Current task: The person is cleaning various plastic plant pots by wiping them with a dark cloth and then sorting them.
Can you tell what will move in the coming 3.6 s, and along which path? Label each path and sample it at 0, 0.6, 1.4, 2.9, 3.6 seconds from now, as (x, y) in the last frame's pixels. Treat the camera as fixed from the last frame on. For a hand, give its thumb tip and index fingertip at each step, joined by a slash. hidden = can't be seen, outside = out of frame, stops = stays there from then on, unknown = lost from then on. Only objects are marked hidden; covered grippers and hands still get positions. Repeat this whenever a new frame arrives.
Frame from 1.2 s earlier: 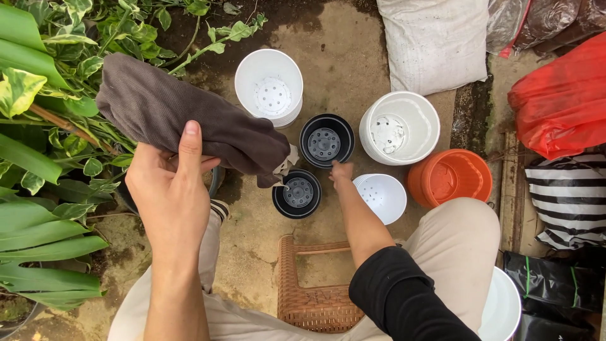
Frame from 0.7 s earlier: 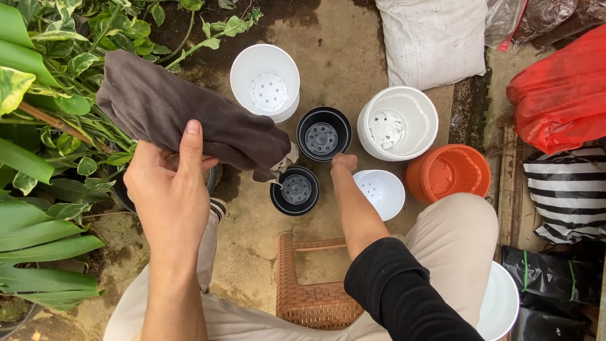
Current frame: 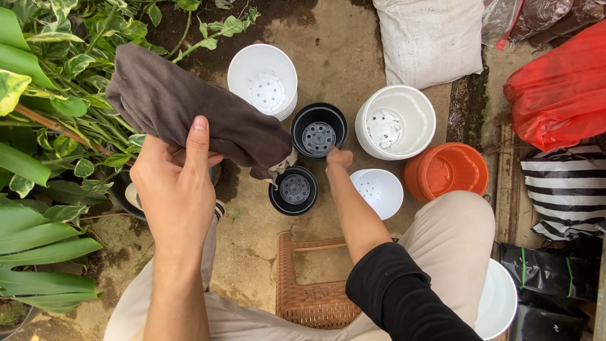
dark brown cloth: (194, 107) (217, 120) (242, 168) (274, 164) (241, 172)
black plastic plant pot: (318, 131) (343, 82) (327, 134) (336, 197) (306, 165)
left hand: (199, 122)/(190, 157) (204, 110)/(201, 120) (254, 160)/(250, 156) (295, 194)/(280, 160) (259, 169)/(236, 168)
right hand: (331, 146)/(335, 152) (349, 122)/(353, 116) (389, 156)/(405, 133) (316, 170)/(317, 149) (292, 138)/(287, 133)

